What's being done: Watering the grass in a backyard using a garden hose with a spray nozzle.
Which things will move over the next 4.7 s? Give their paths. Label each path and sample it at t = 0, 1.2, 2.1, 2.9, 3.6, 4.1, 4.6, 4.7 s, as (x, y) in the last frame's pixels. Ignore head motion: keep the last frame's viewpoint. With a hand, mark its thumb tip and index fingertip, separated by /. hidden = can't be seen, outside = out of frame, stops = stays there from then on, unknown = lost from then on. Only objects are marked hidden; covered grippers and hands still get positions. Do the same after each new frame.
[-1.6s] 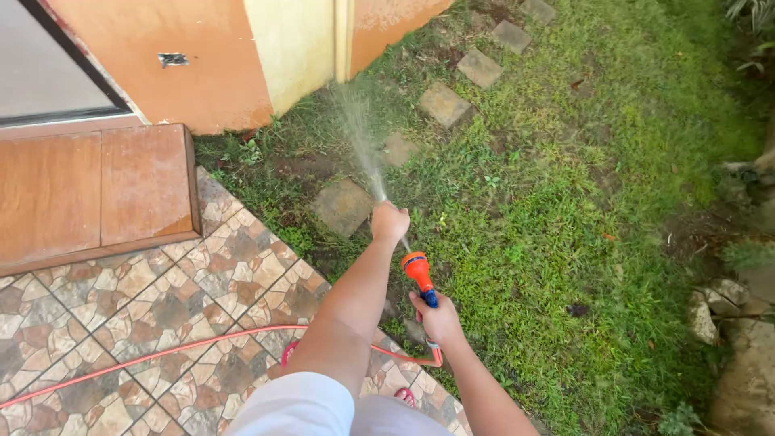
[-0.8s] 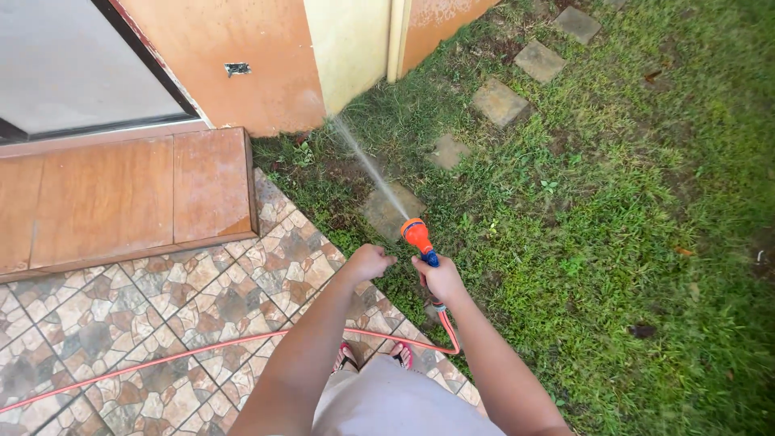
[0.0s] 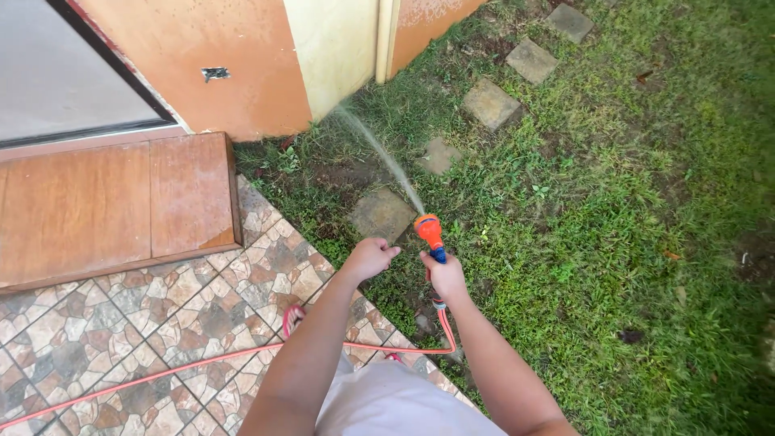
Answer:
orange and blue spray nozzle with garden hose: (434, 241) (486, 204) (584, 123) (696, 38) outside outside stops
left hand: (399, 250)/(387, 262) (421, 161)/(407, 167) (545, 85)/(530, 90) outside outside outside stops
right hand: (421, 254)/(428, 271) (471, 213)/(472, 225) (570, 122)/(564, 133) (680, 40)/(673, 45) outside outside stops

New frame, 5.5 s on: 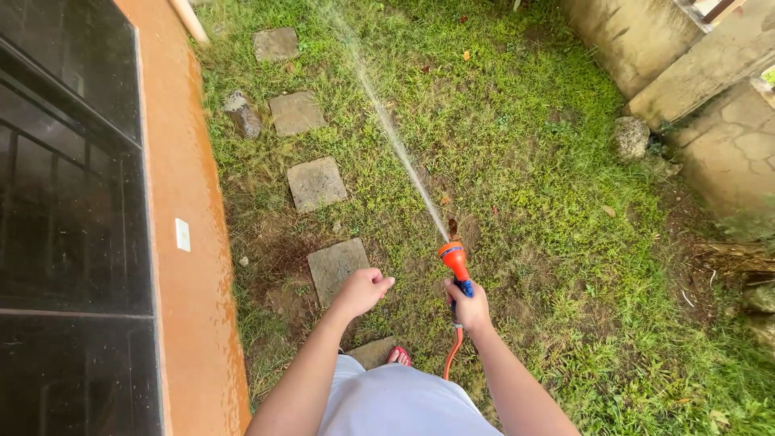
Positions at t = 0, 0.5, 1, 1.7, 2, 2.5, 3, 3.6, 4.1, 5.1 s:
orange and blue spray nozzle with garden hose: (459, 269) (469, 258) (466, 255) (439, 244) (425, 241) (422, 238) (421, 243) (435, 241) (431, 244) (409, 253)
left hand: (392, 279)/(379, 293) (392, 274)/(379, 287) (397, 271)/(384, 285) (398, 265)/(386, 277) (392, 264)/(380, 278) (389, 264)/(377, 278) (390, 264)/(378, 278) (392, 263)/(380, 278) (393, 265)/(383, 278) (385, 262)/(374, 276)
right hand: (447, 282)/(450, 290) (455, 271)/(457, 281) (451, 268)/(455, 280) (425, 260)/(430, 267) (413, 257)/(420, 268) (409, 255)/(417, 266) (411, 260)/(418, 271) (423, 259)/(427, 267) (420, 262)/(428, 273) (403, 271)/(413, 280)

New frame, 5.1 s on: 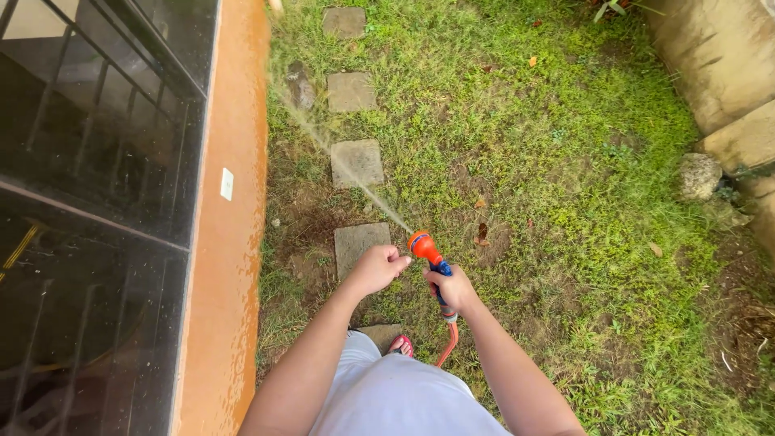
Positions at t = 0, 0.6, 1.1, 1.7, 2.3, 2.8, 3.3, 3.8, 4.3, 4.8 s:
orange and blue spray nozzle with garden hose: (432, 256) (427, 314) (443, 342) (448, 316) (441, 307) (438, 283) (428, 271) (440, 275) (439, 266) (442, 255)
left hand: (407, 260)/(394, 271) (389, 286)/(374, 296) (413, 296)/(398, 306) (421, 233)/(420, 243) (397, 269)/(393, 278) (423, 204)/(431, 214) (399, 227)/(404, 235) (410, 246)/(419, 260) (407, 238)/(421, 256) (404, 230)/(419, 248)
right hand: (423, 272)/(431, 283) (426, 325)/(435, 332) (439, 359)/(447, 371) (438, 331)/(445, 343) (433, 326)/(441, 338) (420, 293)/(422, 305) (413, 283)/(415, 295) (422, 285)/(422, 301) (420, 276)/(421, 290) (421, 264)/(419, 278)

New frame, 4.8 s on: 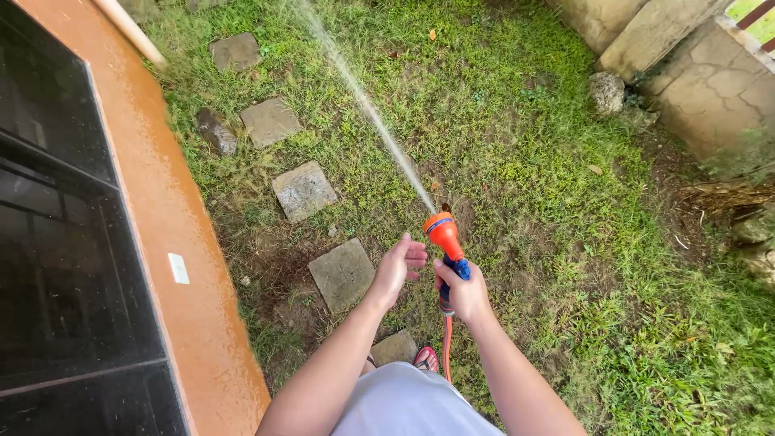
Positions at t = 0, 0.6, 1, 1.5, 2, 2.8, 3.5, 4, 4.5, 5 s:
orange and blue spray nozzle with garden hose: (452, 247) (448, 243) (444, 236) (442, 233) (423, 239) (421, 227) (420, 239) (432, 231) (423, 237) (434, 236)
left hand: (405, 236)/(423, 247) (404, 235)/(424, 247) (396, 230)/(418, 246) (390, 228)/(414, 245) (387, 228)/(409, 245) (367, 231)/(394, 246) (372, 237)/(398, 254) (380, 238)/(403, 257) (407, 251)/(420, 266) (406, 273)/(415, 273)
right hand: (436, 264)/(439, 278) (433, 260)/(437, 274) (429, 254)/(431, 268) (427, 251)/(429, 264) (412, 258)/(417, 271) (408, 247)/(413, 257) (410, 259)/(417, 269) (422, 252)/(426, 262) (415, 258)/(421, 269) (424, 255)/(433, 269)

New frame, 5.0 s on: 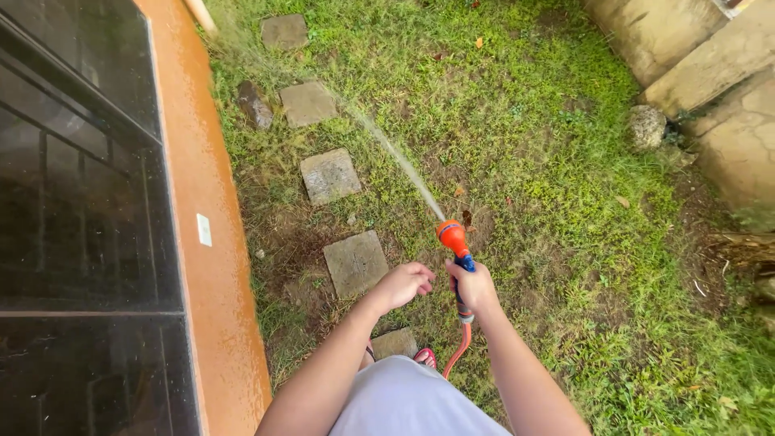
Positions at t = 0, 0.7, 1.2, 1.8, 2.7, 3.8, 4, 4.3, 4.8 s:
orange and blue spray nozzle with garden hose: (459, 247) (483, 278) (479, 279) (485, 283) (477, 259) (472, 248) (469, 247) (476, 246) (475, 241)
left hand: (424, 278)/(433, 280) (431, 300)/(442, 302) (432, 299)/(443, 302) (429, 295)/(440, 299) (422, 291)/(433, 295) (417, 283)/(427, 286) stops
right hand: (446, 264)/(452, 279) (467, 291)/(469, 305) (464, 294)/(465, 307) (473, 292)/(473, 304) (458, 270)/(458, 284) (458, 260)/(458, 273) stops

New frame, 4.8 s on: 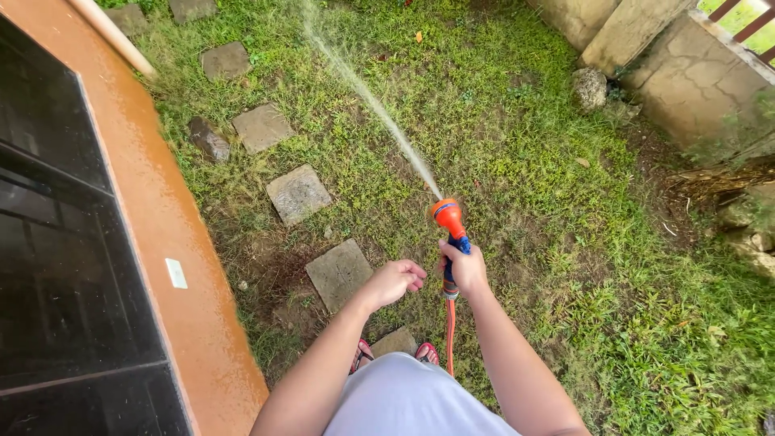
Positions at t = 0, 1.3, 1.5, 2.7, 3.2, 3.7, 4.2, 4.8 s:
orange and blue spray nozzle with garden hose: (454, 226) (469, 220) (469, 217) (454, 214) (482, 217) (500, 231) (514, 244) (548, 253)
left hand: (414, 276)/(423, 277) (414, 273)/(422, 274) (412, 272)/(422, 272) (409, 272)/(419, 271) (410, 276)/(419, 275) (417, 279)/(427, 280) (427, 280)/(437, 281) (442, 286)/(452, 289)
right hand: (440, 243)/(443, 256) (453, 233)/(455, 244) (453, 231)/(455, 242) (441, 231)/(445, 241) (464, 230)/(467, 240) (481, 243)/(483, 253) (496, 256)/(497, 268) (527, 260)/(526, 274)

